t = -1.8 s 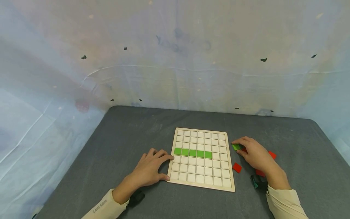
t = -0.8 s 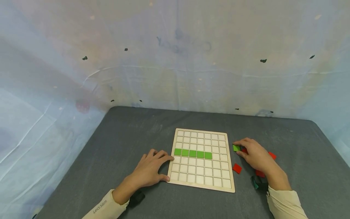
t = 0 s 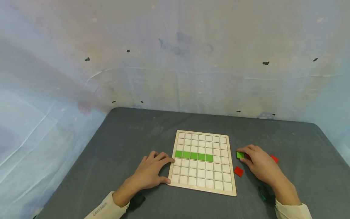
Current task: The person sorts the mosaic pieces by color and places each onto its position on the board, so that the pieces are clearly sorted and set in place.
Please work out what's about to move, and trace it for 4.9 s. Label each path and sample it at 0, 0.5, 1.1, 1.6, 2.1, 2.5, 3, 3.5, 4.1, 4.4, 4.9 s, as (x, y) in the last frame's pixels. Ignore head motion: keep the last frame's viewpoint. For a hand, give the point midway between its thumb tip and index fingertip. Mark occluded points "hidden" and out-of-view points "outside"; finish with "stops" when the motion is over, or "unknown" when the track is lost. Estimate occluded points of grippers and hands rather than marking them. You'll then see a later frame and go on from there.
green square mosaic tile: (240, 155) (238, 154) (239, 153) (240, 152) (235, 152) (227, 155) (221, 157) (230, 151) (220, 156) (220, 153) (215, 156)
right hand: (237, 156) (235, 156) (236, 154) (237, 153) (232, 154) (224, 157) (218, 159) (226, 155) (217, 158) (217, 155) (212, 158)

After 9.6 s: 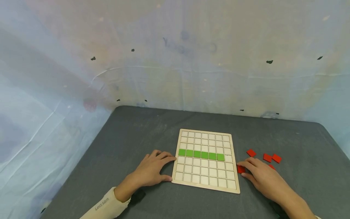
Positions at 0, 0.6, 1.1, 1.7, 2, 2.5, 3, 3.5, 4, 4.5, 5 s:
red square mosaic tile: (241, 169) (235, 171) (223, 174) (220, 167) (217, 163) (193, 157) (181, 154) (181, 157) (182, 157) (184, 157) (181, 159)
right hand: (237, 171) (231, 174) (219, 176) (217, 170) (213, 166) (190, 159) (177, 156) (177, 159) (177, 159) (179, 158) (177, 161)

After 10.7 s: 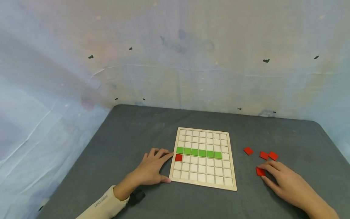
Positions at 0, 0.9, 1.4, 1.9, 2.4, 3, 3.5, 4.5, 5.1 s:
red square mosaic tile: (260, 172) (260, 171) (260, 172) (259, 171) (260, 172) (262, 171) (262, 169) (251, 167) (243, 165)
right hand: (257, 175) (257, 175) (256, 175) (256, 174) (257, 175) (259, 174) (259, 171) (249, 170) (240, 168)

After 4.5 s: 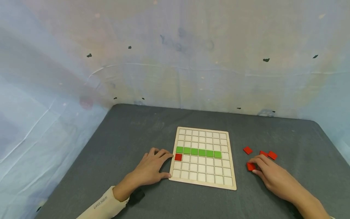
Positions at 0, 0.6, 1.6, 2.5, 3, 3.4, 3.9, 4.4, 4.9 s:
red square mosaic tile: (251, 167) (243, 164) (238, 159) (210, 154) (196, 156) (189, 158) (188, 155) (190, 151) (187, 157)
right hand: (248, 169) (239, 167) (235, 161) (208, 157) (192, 160) (187, 161) (185, 157) (188, 154) (185, 159)

